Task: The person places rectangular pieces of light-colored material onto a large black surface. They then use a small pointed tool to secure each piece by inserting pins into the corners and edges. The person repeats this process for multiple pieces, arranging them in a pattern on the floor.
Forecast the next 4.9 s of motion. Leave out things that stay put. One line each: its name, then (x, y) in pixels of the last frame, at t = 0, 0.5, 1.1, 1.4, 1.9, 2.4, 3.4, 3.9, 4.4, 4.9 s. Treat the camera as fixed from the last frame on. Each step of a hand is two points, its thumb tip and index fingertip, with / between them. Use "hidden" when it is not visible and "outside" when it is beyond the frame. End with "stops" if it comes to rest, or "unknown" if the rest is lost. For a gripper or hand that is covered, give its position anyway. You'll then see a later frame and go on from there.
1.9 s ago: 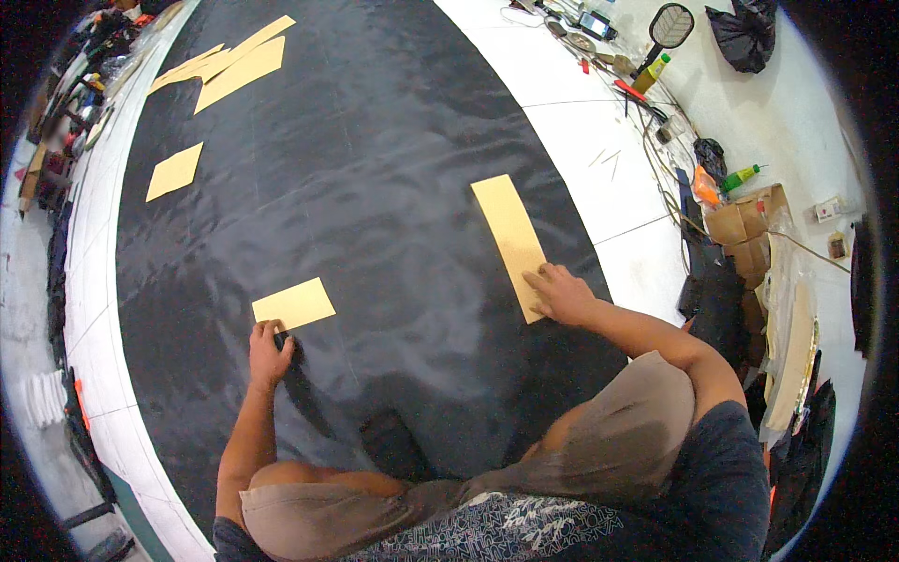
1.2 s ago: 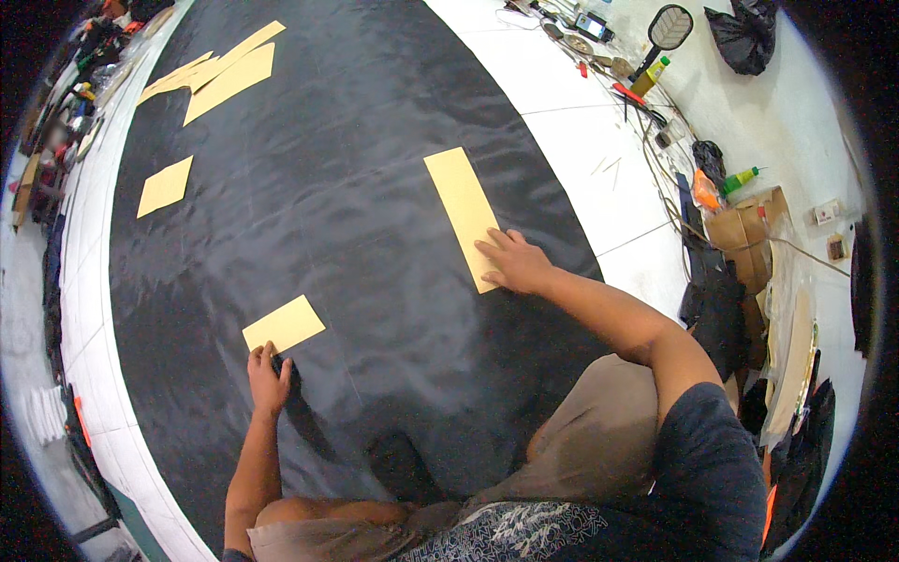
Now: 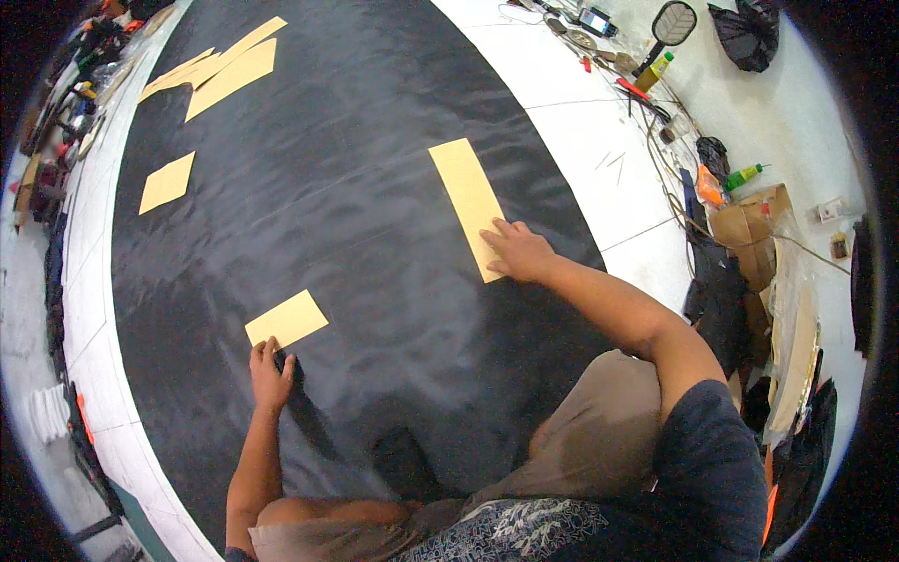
short rectangular tan cardboard template: (287, 320) (333, 298) (365, 263) (370, 261) (368, 263) (367, 261) (372, 276) (452, 294) (468, 250) (454, 235)
long narrow tan cardboard strip: (472, 208) (538, 224) (581, 248) (584, 249) stops
left hand: (289, 360)/(271, 339) (332, 336)/(313, 312) (368, 306)/(349, 277) (372, 304)/(351, 275) (373, 306)/(350, 275) (369, 308)/(348, 278) (374, 286)/(346, 258) (422, 293)/(410, 282) (341, 297)/(332, 285) (323, 306)/(305, 291)
right hand: (492, 268)/(484, 232) (545, 285)/(544, 249) (578, 309)/(584, 273) (581, 310)/(586, 274) (583, 316)/(588, 279) (580, 315)/(588, 280) (574, 292)/(581, 262) (464, 343)/(455, 310) (479, 284)/(484, 259) (476, 251)/(460, 235)

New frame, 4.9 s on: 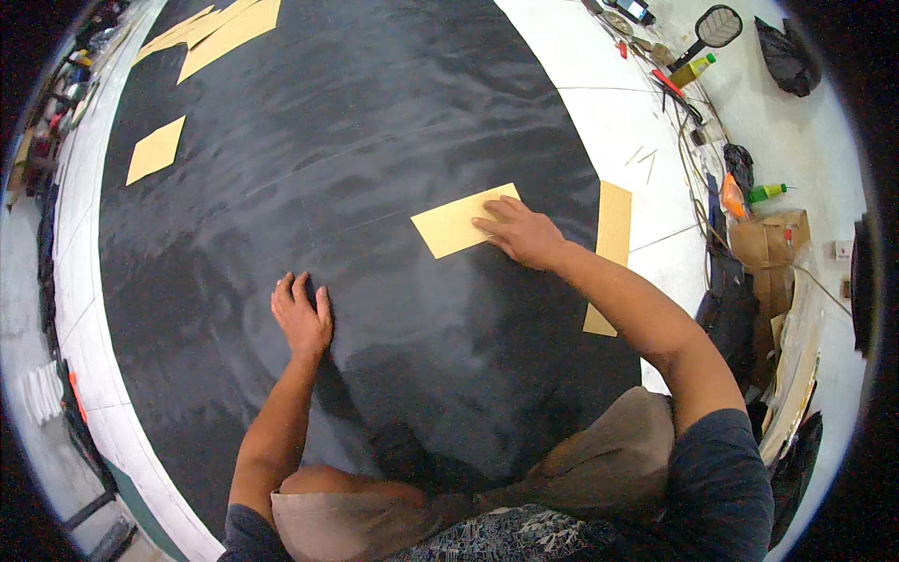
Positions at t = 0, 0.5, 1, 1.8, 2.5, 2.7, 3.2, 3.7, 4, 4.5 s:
short rectangular tan cardboard template: (469, 221) (461, 218) (456, 218) (457, 219) (459, 218) (457, 219) (456, 217) (514, 189) (549, 189) (545, 196)
right hand: (493, 240)/(476, 220) (486, 238)/(468, 219) (481, 239)/(464, 219) (481, 239)/(466, 219) (481, 237)/(466, 218) (482, 238)/(465, 219) (481, 237)/(466, 218) (523, 219)/(524, 195) (535, 203)/(557, 186) (525, 191)/(551, 193)

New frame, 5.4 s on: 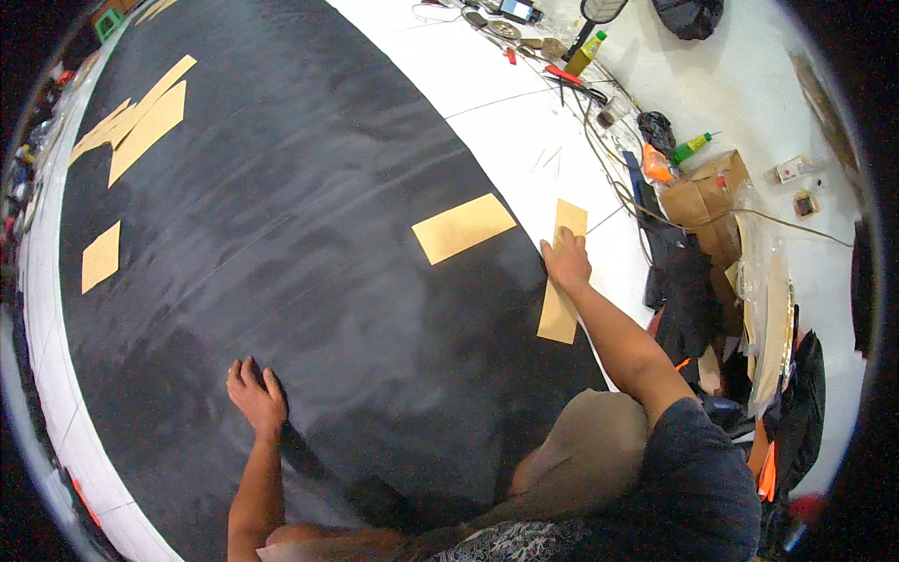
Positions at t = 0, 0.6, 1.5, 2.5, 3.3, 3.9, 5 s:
short rectangular tan cardboard template: (464, 228) (447, 242) (322, 309) (318, 314) stops
left hand: (265, 372)/(247, 360) (270, 368)/(250, 356) (334, 360)/(315, 330) (272, 350)/(262, 335) stops
right hand: (541, 242)/(561, 228) (456, 282)/(457, 249) (350, 351)/(350, 318) stops

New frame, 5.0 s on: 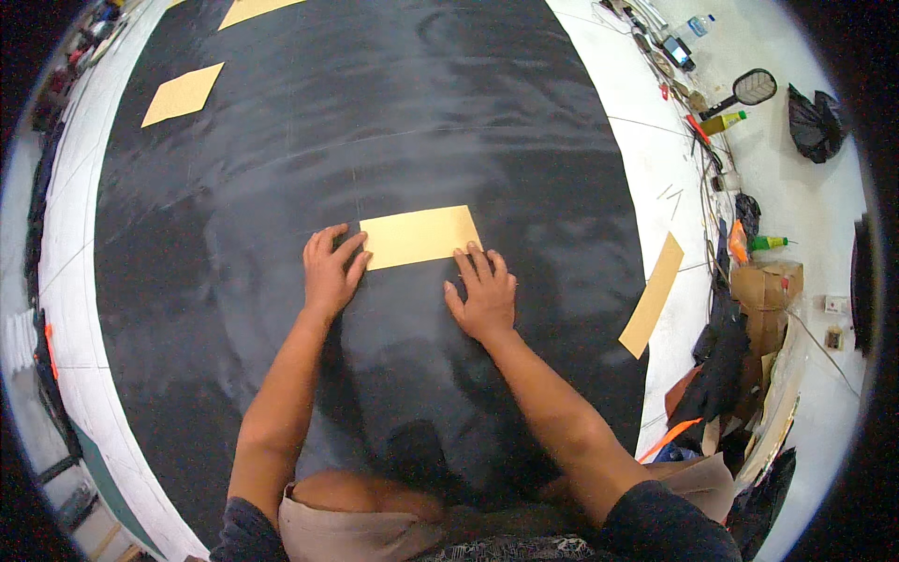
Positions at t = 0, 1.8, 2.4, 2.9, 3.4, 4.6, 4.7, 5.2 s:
thin pointed marking stick: hidden hidden hidden (519, 225) (488, 209) (487, 249) (484, 232) (488, 247)
left hand: (365, 256)/(361, 236) (357, 254)/(360, 231) (418, 255)/(430, 229) (447, 262)/(454, 231) (446, 267)/(456, 231) (445, 270)/(457, 230) (447, 269)/(460, 229) (447, 260)/(461, 228)
right hand: (451, 286)/(460, 252) (444, 286)/(457, 250) (447, 286)/(458, 251) (523, 216)/(513, 217) (480, 208)/(479, 203) (486, 249)/(482, 240) (485, 238)/(479, 228) (489, 252)/(487, 243)

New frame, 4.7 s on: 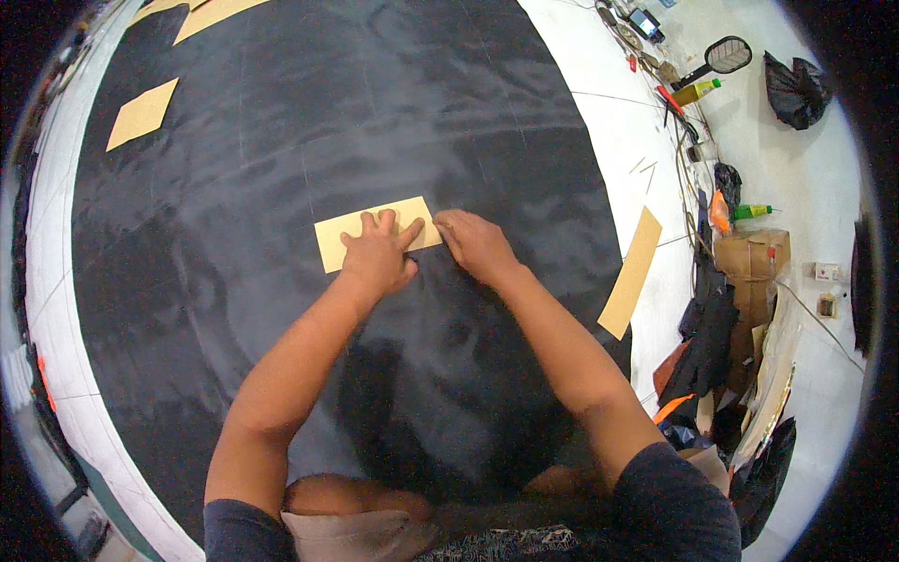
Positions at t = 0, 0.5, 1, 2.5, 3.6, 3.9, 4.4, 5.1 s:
short rectangular tan cardboard template: (378, 233) (374, 233) (389, 231) (375, 231) (384, 231) (371, 228) (464, 245) (479, 210)
thin pointed marking stick: (441, 223) (447, 238) (378, 265) (457, 236) (458, 236) (505, 240) (464, 289) (496, 241)
left hand: (407, 264)/(417, 222) (406, 255)/(418, 221) (393, 230)/(401, 224) (381, 236)/(400, 224) (394, 236)/(401, 229) (387, 238)/(399, 221) (439, 254)/(427, 237) (424, 240)/(430, 214)
right hand: (442, 229)/(437, 219) (448, 243)/(446, 234) (370, 274)/(370, 266) (451, 238)/(451, 236) (444, 237)/(445, 234) (507, 236)/(499, 235) (444, 300)/(453, 280) (480, 251)/(485, 228)

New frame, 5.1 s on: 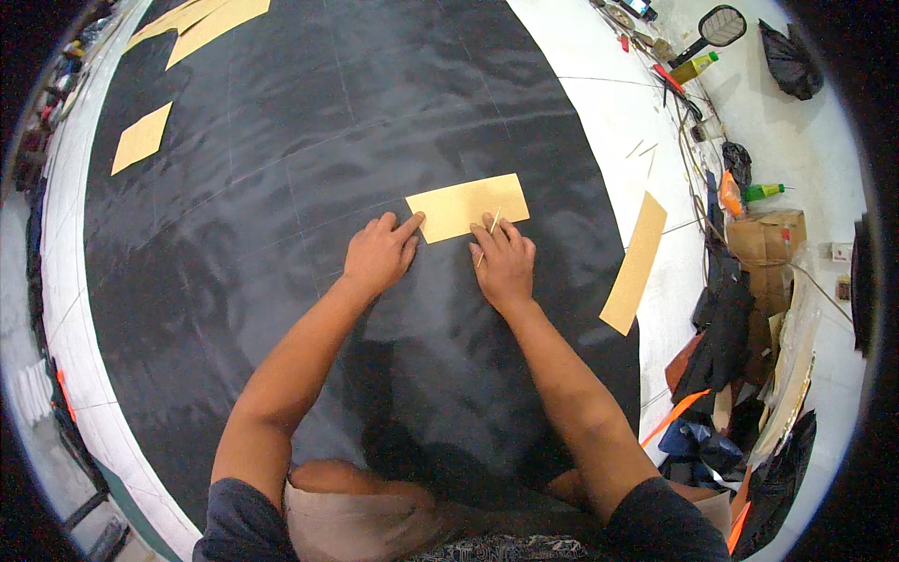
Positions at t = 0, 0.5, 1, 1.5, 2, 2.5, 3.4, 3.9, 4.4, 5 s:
thin pointed marking stick: (487, 237) (488, 238) (488, 240) (488, 241) (487, 240) (486, 240) (474, 185) (438, 191) (508, 171) (514, 171)
left hand: (413, 241)/(417, 214) (412, 243)/(416, 215) (412, 243)/(415, 216) (411, 244)/(414, 216) (412, 245)/(413, 216) (444, 232)/(437, 211) (458, 243)/(462, 213) (457, 247)/(458, 224) (462, 236)/(465, 213) (461, 225)/(482, 198)
right hand: (472, 249)/(476, 225) (474, 249)/(475, 226) (474, 249)/(475, 226) (475, 249)/(476, 228) (474, 249)/(476, 226) (473, 249)/(475, 226) (463, 186)/(455, 181) (428, 190)/(426, 188) (496, 170)/(496, 172) (509, 168)/(508, 171)

